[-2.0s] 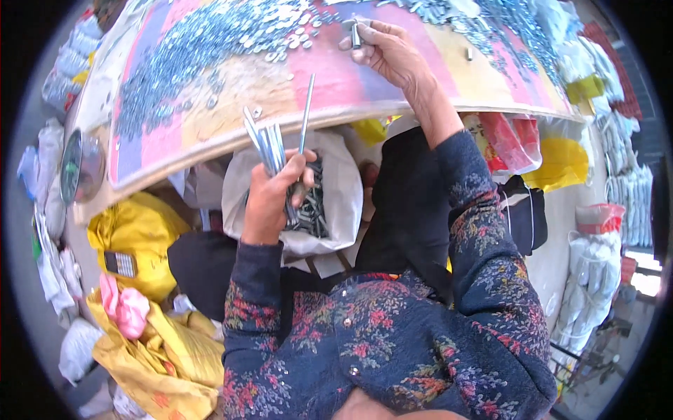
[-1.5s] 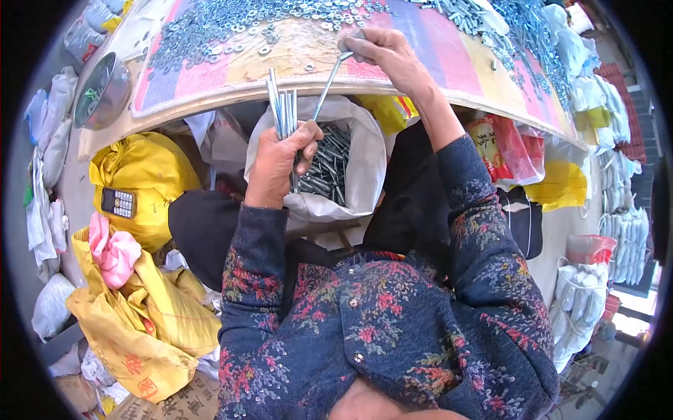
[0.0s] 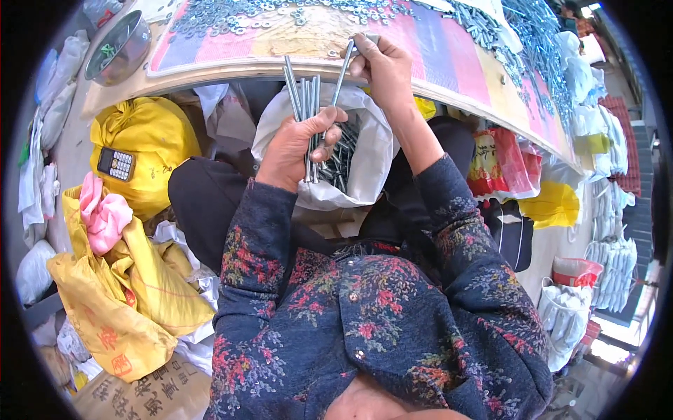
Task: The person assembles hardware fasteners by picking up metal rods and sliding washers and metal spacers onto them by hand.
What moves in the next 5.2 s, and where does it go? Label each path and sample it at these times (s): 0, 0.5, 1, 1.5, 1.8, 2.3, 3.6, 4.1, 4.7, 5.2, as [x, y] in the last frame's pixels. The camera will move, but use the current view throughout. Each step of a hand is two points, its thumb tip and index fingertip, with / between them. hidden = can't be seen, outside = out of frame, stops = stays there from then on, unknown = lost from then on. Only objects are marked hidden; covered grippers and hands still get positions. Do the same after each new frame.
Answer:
bundle of metal rods: [306, 110] [273, 96] [302, 97] [290, 97] [293, 98] [289, 101] [226, 97] [237, 111] [302, 111] [324, 104]
long threaded metal rod: [340, 80] [297, 64] [336, 67] [329, 66] [331, 68] [330, 74] [251, 64] [309, 76] hidden hidden
flat metal washer: [353, 49] [296, 88] [329, 97] [322, 93] [323, 95] [322, 101] hidden hidden hidden hidden
left hand: [333, 109]/[340, 117] [299, 89]/[304, 96] [331, 101]/[333, 109] [325, 99]/[321, 101] [327, 101]/[323, 102] [324, 108]/[321, 108] [269, 86]/[271, 86] [275, 108]/[275, 110] [328, 116]/[333, 123] [344, 114]/[347, 124]
right hand: [357, 40]/[351, 48] [327, 42]/[329, 34] [350, 29]/[344, 43] [387, 17]/[396, 20] [372, 23]/[375, 32] [344, 31]/[350, 41] [292, 85]/[277, 60] [304, 100]/[306, 94] [361, 56]/[358, 70] [496, 67]/[497, 75]

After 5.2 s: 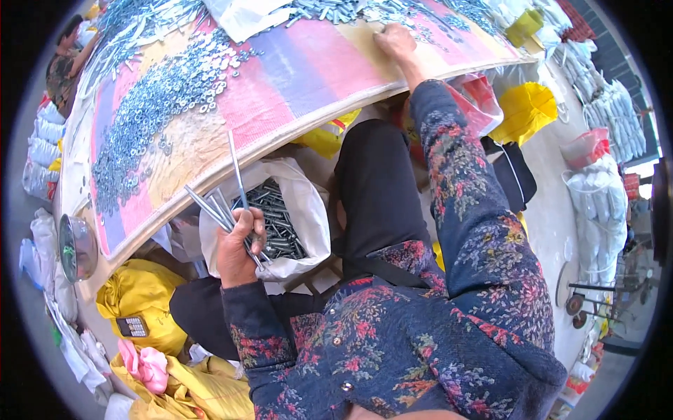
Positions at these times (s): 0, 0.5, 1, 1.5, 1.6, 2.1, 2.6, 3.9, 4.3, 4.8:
bundle of metal rods: [224, 215] [212, 220] [209, 230] [201, 243] [199, 247] [178, 261] [176, 249] [185, 230] [178, 239] [182, 238]
long threaded metal rod: [238, 173] [226, 175] [221, 191] [209, 202] [207, 208] [174, 215] [173, 213] [182, 194] [175, 206] [181, 205]
short metal spacer sleeve: hidden [247, 104] [229, 124] [203, 143] [198, 154] [197, 255] [203, 243] [208, 223] [203, 233] [208, 236]
flat metal washer: hidden hidden hidden hidden hidden hidden [159, 163] [193, 206] [187, 218] [193, 218]
left hand: [244, 212]/[254, 214] [236, 210]/[246, 215] [235, 223]/[244, 223] [221, 231]/[230, 232] [217, 235]/[226, 236] [176, 249]/[191, 236] [190, 231]/[195, 220] [198, 211]/[202, 204] [191, 220]/[195, 214] [196, 223]/[201, 216]
right hand: [373, 29]/[382, 36] [248, 95]/[246, 103] [225, 113]/[222, 122] [202, 134]/[199, 142] [193, 149]/[194, 154] [183, 244]/[185, 236] [159, 161]/[166, 164] [168, 141]/[169, 128] [162, 133]/[164, 126] [179, 129]/[180, 122]

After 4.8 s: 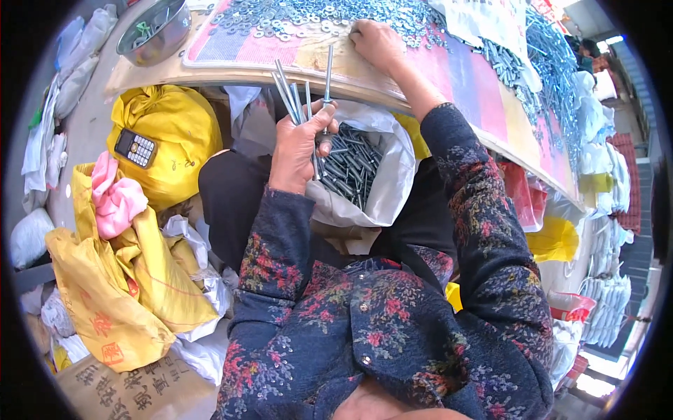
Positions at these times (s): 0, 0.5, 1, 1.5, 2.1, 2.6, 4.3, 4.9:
bundle of metal rods: [297, 107] [301, 106] [330, 116] [328, 109] [312, 113] [262, 104] [320, 123] [347, 129]
long threaded metal rod: [328, 82] [335, 83] [366, 99] [371, 89] [353, 90] [288, 69] hidden hidden
long threaded metal rod: hidden hidden hidden hidden hidden hidden [334, 144] [384, 114]
flat metal washer: [327, 101] [332, 104] [358, 118] [360, 114] [346, 116] [289, 86] hidden hidden
left hand: [330, 106]/[331, 106] [342, 111]/[340, 110] [361, 125]/[358, 123] [364, 122]/[359, 122] [347, 123]/[344, 121] [302, 97]/[299, 97] [352, 138]/[355, 148] [367, 136]/[366, 150]
right hand: [352, 33]/[354, 30] [357, 38]/[364, 45] [385, 60]/[386, 67] [423, 40]/[430, 42] [361, 78]/[361, 80] [379, 87]/[324, 80] [382, 117]/[376, 113] [465, 81]/[470, 79]

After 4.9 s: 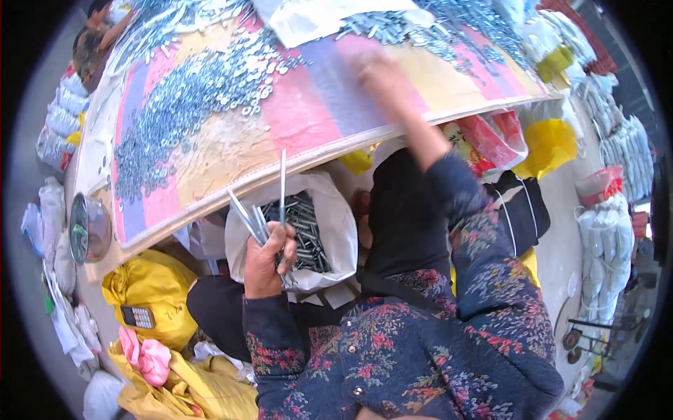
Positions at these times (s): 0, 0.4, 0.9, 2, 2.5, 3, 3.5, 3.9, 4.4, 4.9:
bundle of metal rods: [259, 229] [268, 219] [243, 225] [193, 256] [212, 238] [193, 241] [220, 220] [240, 227] [242, 214] [234, 226]
long threaded metal rod: [283, 191] [296, 183] [257, 183] [186, 220] [214, 203] [192, 208] [230, 183] [253, 193] [261, 176] [252, 189]
short metal spacer sleeve: hidden hidden [289, 113] [213, 251] hidden hidden hidden hidden hidden hidden
flat metal washer: hidden hidden hidden hidden [201, 170] [202, 220] [240, 208] [262, 214] [269, 205] [262, 215]
left hand: [277, 225]/[289, 233] [289, 219]/[298, 227] [268, 217]/[279, 211] [197, 245]/[211, 227] [229, 228]/[240, 220] [207, 225]/[216, 218] [244, 213]/[251, 210] [265, 216]/[271, 217] [274, 211]/[273, 211] [265, 222]/[266, 221]
right hand: [356, 79]/[361, 71] [363, 32]/[372, 31] [288, 97]/[273, 103] [180, 159]/[186, 143] [202, 158]/[205, 173] [197, 159]/[196, 151] [218, 141]/[221, 154] [238, 156]/[246, 151] [319, 56]/[323, 58] [232, 155]/[244, 156]

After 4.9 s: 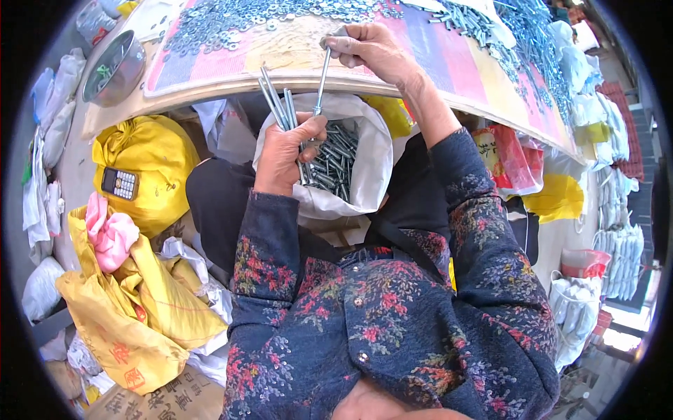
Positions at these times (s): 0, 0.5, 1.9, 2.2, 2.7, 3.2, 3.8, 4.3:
bundle of metal rods: [284, 112] [234, 118] [228, 130] [239, 126] [287, 117] [306, 123] [295, 117] [273, 117]
long threaded metal rod: [322, 84] [257, 79] [262, 93] [293, 98] hidden hidden hidden hidden
long threaded metal rod: hidden hidden hidden hidden [309, 134] [340, 97] [332, 90] [306, 95]
short metal spacer sleeve: hidden hidden hidden hidden hidden hidden [391, 33] [309, 71]
flat metal washer: [318, 112] [260, 95] hidden hidden hidden hidden hidden hidden
left hand: [319, 119]/[318, 121] [272, 109]/[268, 108] [267, 127]/[268, 127] [276, 130]/[273, 127] [318, 129]/[325, 130] [328, 128]/[333, 139] [322, 118]/[327, 131] [307, 119]/[308, 125]
right hand: [327, 42]/[331, 52] [298, 61]/[264, 80] [253, 119]/[249, 125] [281, 115]/[293, 115] [317, 93]/[316, 108] [455, 27]/[453, 33] [404, 29]/[395, 32] [304, 72]/[302, 75]

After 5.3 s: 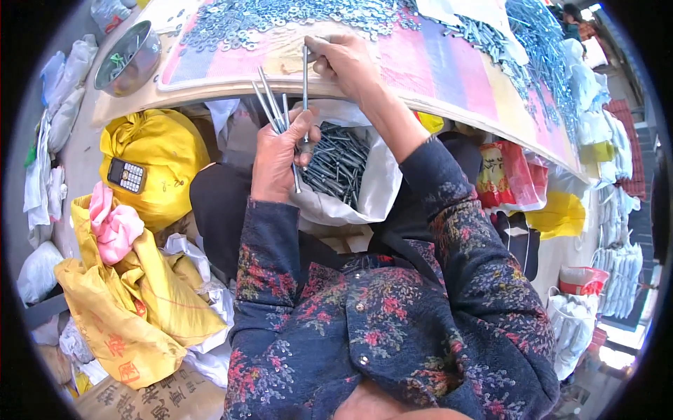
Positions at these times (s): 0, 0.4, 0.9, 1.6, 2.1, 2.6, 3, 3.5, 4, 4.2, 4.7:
bundle of metal rods: [278, 115] [254, 112] [266, 113] [299, 108] [298, 112] [300, 113] [298, 116] [236, 118] [248, 120] [218, 130] [246, 126]
long threaded metal rod: [305, 82] [281, 95] [293, 84] [332, 84] [337, 86] [339, 88] [339, 95] [262, 83] [281, 92] [239, 89] [276, 89]
flat metal washer: [309, 49] [302, 74] [294, 107] [327, 111] [331, 114] [333, 114] [333, 117] [264, 98] [282, 104] [244, 107] [278, 111]
left hand: [307, 112]/[314, 113] [283, 104]/[292, 104] [296, 108]/[304, 113] [332, 118]/[336, 123] [335, 119]/[332, 122] [337, 122]/[334, 124] [335, 125]/[333, 127] [282, 113]/[278, 110] [284, 115]/[282, 112] [265, 116]/[264, 112] [285, 124]/[290, 123]
right hand: [306, 40]/[311, 52] [299, 96]/[292, 84] [328, 27]/[333, 26] [344, 45]/[342, 54] [391, 45]/[389, 43] [387, 33]/[392, 43] [340, 69]/[346, 73] [329, 71]/[282, 91] [334, 70]/[287, 82] [304, 93]/[273, 109] [296, 91]/[282, 86]

